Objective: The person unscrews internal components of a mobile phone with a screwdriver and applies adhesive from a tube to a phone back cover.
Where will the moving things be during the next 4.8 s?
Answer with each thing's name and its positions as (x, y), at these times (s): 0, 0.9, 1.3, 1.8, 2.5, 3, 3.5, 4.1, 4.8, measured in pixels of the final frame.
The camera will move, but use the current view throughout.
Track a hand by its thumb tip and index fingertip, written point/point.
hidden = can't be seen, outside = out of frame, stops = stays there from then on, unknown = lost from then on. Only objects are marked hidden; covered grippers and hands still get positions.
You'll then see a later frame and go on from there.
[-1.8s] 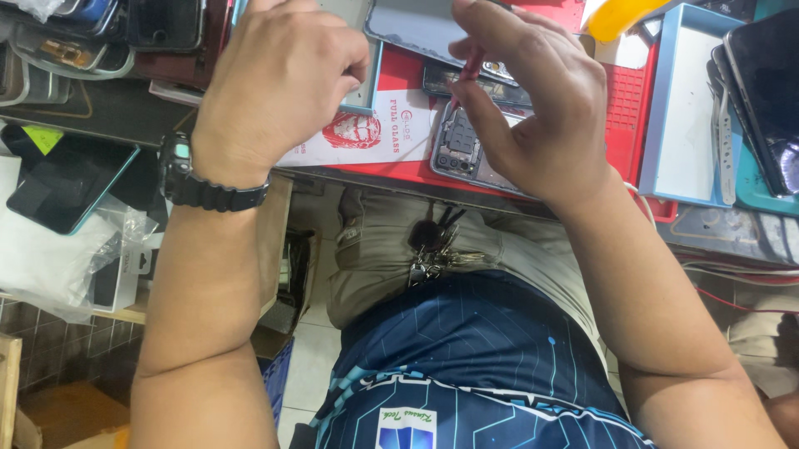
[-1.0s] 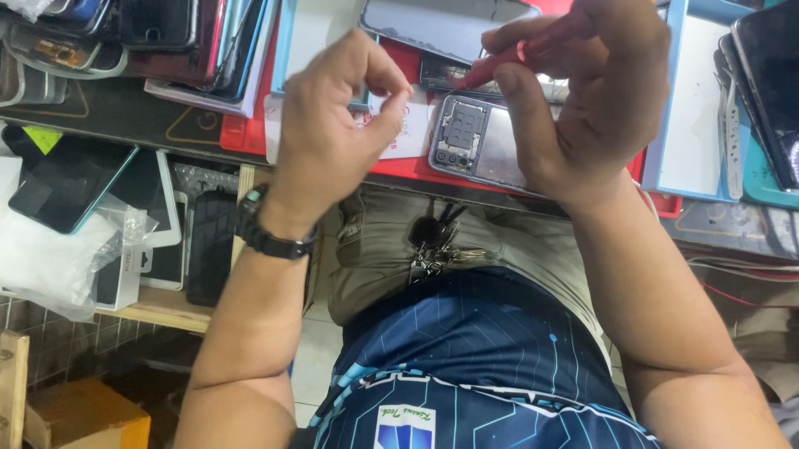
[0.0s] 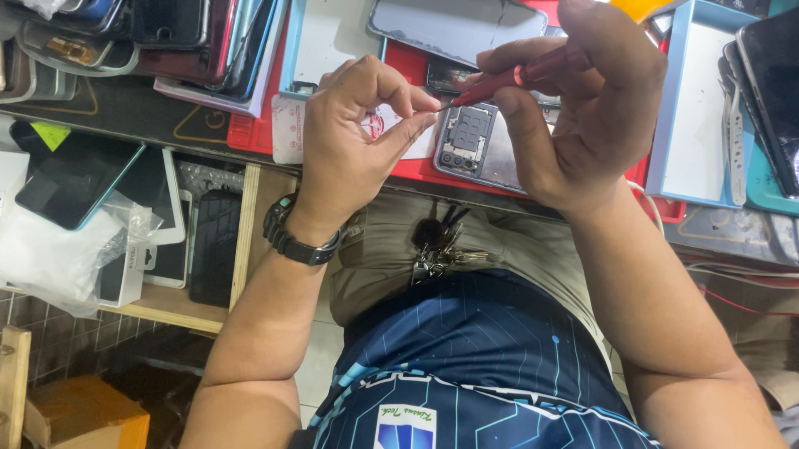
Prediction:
red precision screwdriver: (519, 76) (521, 76) (519, 77) (515, 79) (492, 81) (482, 84) (455, 93) (457, 93) (450, 88)
left hand: (435, 113)/(403, 114) (432, 112)/(399, 113) (434, 114)/(402, 115) (435, 115)/(401, 114) (402, 94)/(378, 87) (374, 74)/(363, 65) (352, 87)/(349, 78) (357, 60)/(343, 57) (421, 139)/(419, 132)
right hand: (506, 96)/(585, 15) (511, 88)/(591, 16) (507, 94)/(586, 31) (505, 95)/(581, 27) (489, 77)/(521, 21) (479, 86)/(499, 29) (457, 114)/(448, 49) (452, 109)/(455, 47) (457, 112)/(445, 50)

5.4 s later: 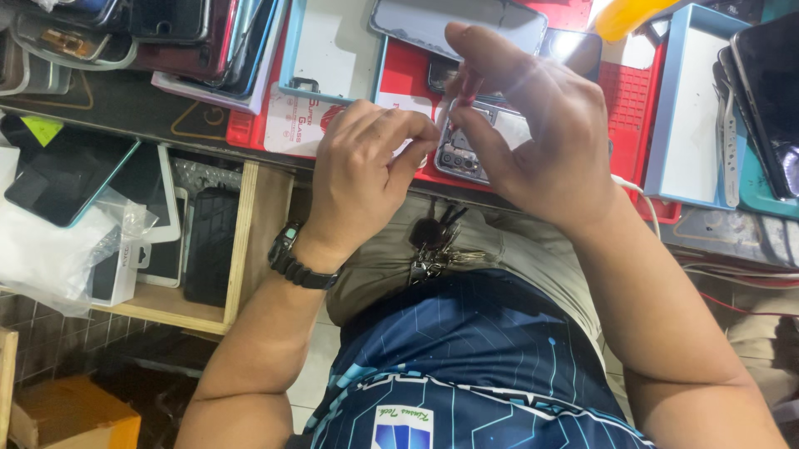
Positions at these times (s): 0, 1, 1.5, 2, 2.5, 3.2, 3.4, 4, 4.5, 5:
red precision screwdriver: (467, 90) (504, 117) (538, 120) (678, 149) (677, 212) (678, 208) (675, 208) (671, 210) (672, 209) (658, 201)
left hand: (430, 142)/(425, 134) (451, 147)/(433, 136) (472, 144)/(453, 132) (556, 159)/(542, 136) (581, 207)/(581, 186) (416, 114)/(393, 133) (382, 115)/(362, 129) (357, 106)/(341, 123) (355, 103)/(339, 120) (348, 84)/(331, 102)
right hand: (461, 113)/(468, 40) (493, 124)/(548, 60) (532, 125)/(591, 54) (645, 153)/outside (622, 204)/(743, 179) (643, 200)/(734, 171) (638, 199)/(727, 170) (635, 203)/(717, 174) (634, 202)/(719, 175) (648, 208)/(702, 165)

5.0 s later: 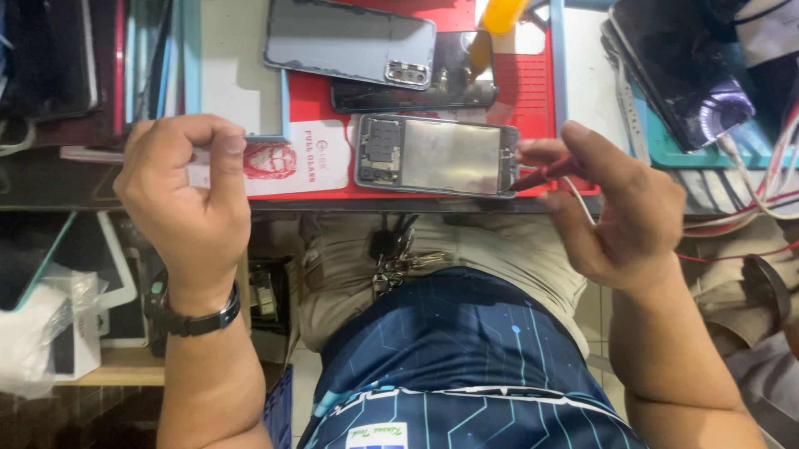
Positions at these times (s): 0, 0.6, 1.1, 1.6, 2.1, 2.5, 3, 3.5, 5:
light blue box tray with screws: (236, 70) (246, 74) (268, 105) (264, 108) (266, 88) (270, 75) (283, 80) (280, 79) (282, 95)
grey-blue phone back cover: (351, 42) (351, 42) (351, 42) (351, 42) (362, 50) (365, 44) (372, 52) (366, 55) (366, 55)
left hand: (244, 121)/(235, 139) (288, 154)/(278, 154) (310, 188)/(308, 182) (337, 184)/(175, 132) (356, 157)/(184, 101) (285, 135)/(279, 129) (308, 151)/(308, 141) (315, 131)/(289, 138) (500, 202)/(500, 190)
right hand: (552, 179)/(575, 131) (541, 182)/(560, 146) (552, 178)/(576, 136) (557, 180)/(582, 134) (557, 177)/(583, 128) (558, 174)/(583, 122) (540, 191)/(579, 143) (562, 168)/(566, 134) (530, 183)/(566, 138)

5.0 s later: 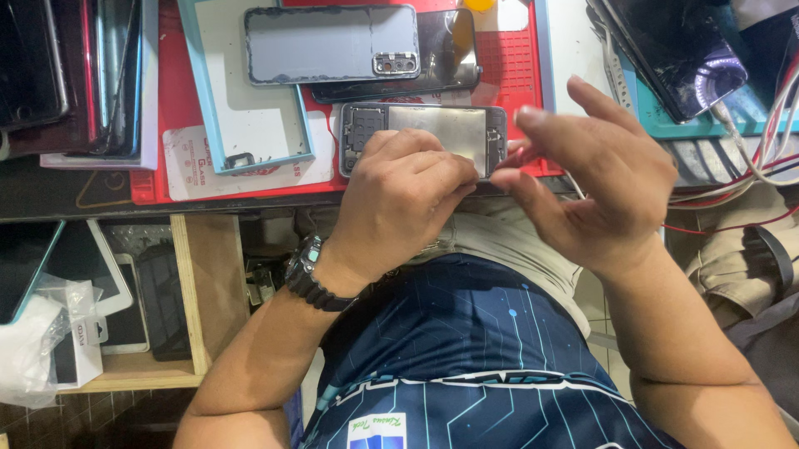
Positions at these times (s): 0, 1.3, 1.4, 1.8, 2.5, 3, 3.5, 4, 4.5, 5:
red precision screwdriver: (518, 157) (525, 154) (530, 158) (496, 167) (402, 202) (381, 199) (394, 159) (390, 156) (382, 148) (383, 150)
left hand: (473, 188)/(471, 176) (341, 166)/(332, 161) (345, 176)/(338, 170) (361, 181)/(347, 177) (373, 199)/(356, 190) (369, 191)/(354, 190) (375, 192)/(336, 160) (372, 193)/(336, 159) (302, 162)/(285, 155) (305, 161)/(285, 155)
right hand: (498, 166)/(528, 117) (518, 153)/(533, 107) (501, 157)/(541, 123) (492, 166)/(512, 121) (398, 202)/(405, 174) (373, 201)/(384, 171) (384, 154)/(398, 116) (380, 154)/(390, 120) (379, 147)/(370, 101) (381, 146)/(373, 101)

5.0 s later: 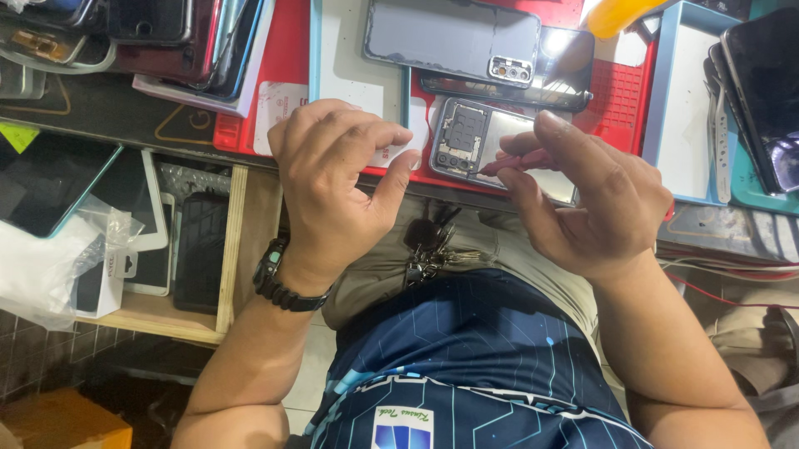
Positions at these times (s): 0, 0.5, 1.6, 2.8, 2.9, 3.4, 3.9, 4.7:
red precision screwdriver: (523, 161) (525, 161) (523, 159) (515, 159) (511, 157) (499, 152) (494, 149) (500, 142)
left hand: (414, 149)/(401, 138) (414, 149)/(401, 139) (388, 134)/(387, 129) (395, 114)/(388, 115) (395, 103)/(391, 108) (392, 94)/(367, 108) (422, 166)/(413, 158) (435, 181)/(427, 171)
right hand: (510, 154)/(547, 111) (511, 151)/(555, 113) (510, 154)/(548, 111) (502, 156)/(539, 117) (502, 151)/(529, 108) (483, 158)/(505, 115) (482, 154)/(504, 109) (491, 164)/(514, 103)

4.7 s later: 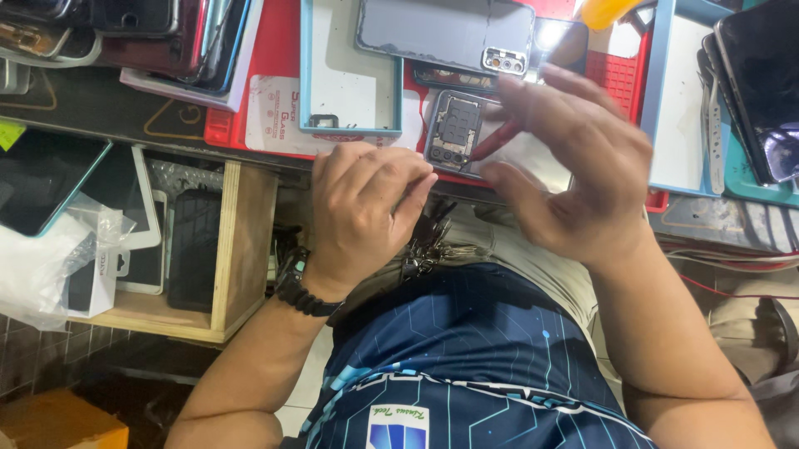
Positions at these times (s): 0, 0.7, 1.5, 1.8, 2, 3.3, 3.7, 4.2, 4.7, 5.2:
red precision screwdriver: (499, 137) (497, 143) (494, 148) (496, 138) (499, 150) (484, 150) (481, 147) (485, 145) (480, 146) (480, 149)
left hand: (433, 177)/(424, 167) (416, 160)/(416, 151) (426, 167)/(426, 154) (426, 168)/(424, 157) (427, 165)/(420, 161) (443, 178)/(419, 150) stops
right hand: (490, 160)/(514, 97) (479, 153)/(507, 102) (480, 148)/(494, 116) (483, 148)/(505, 83) (482, 152)/(523, 95) (464, 152)/(512, 106) (457, 152)/(506, 105) (463, 149)/(515, 105) (460, 152)/(507, 106) (462, 152)/(504, 110)

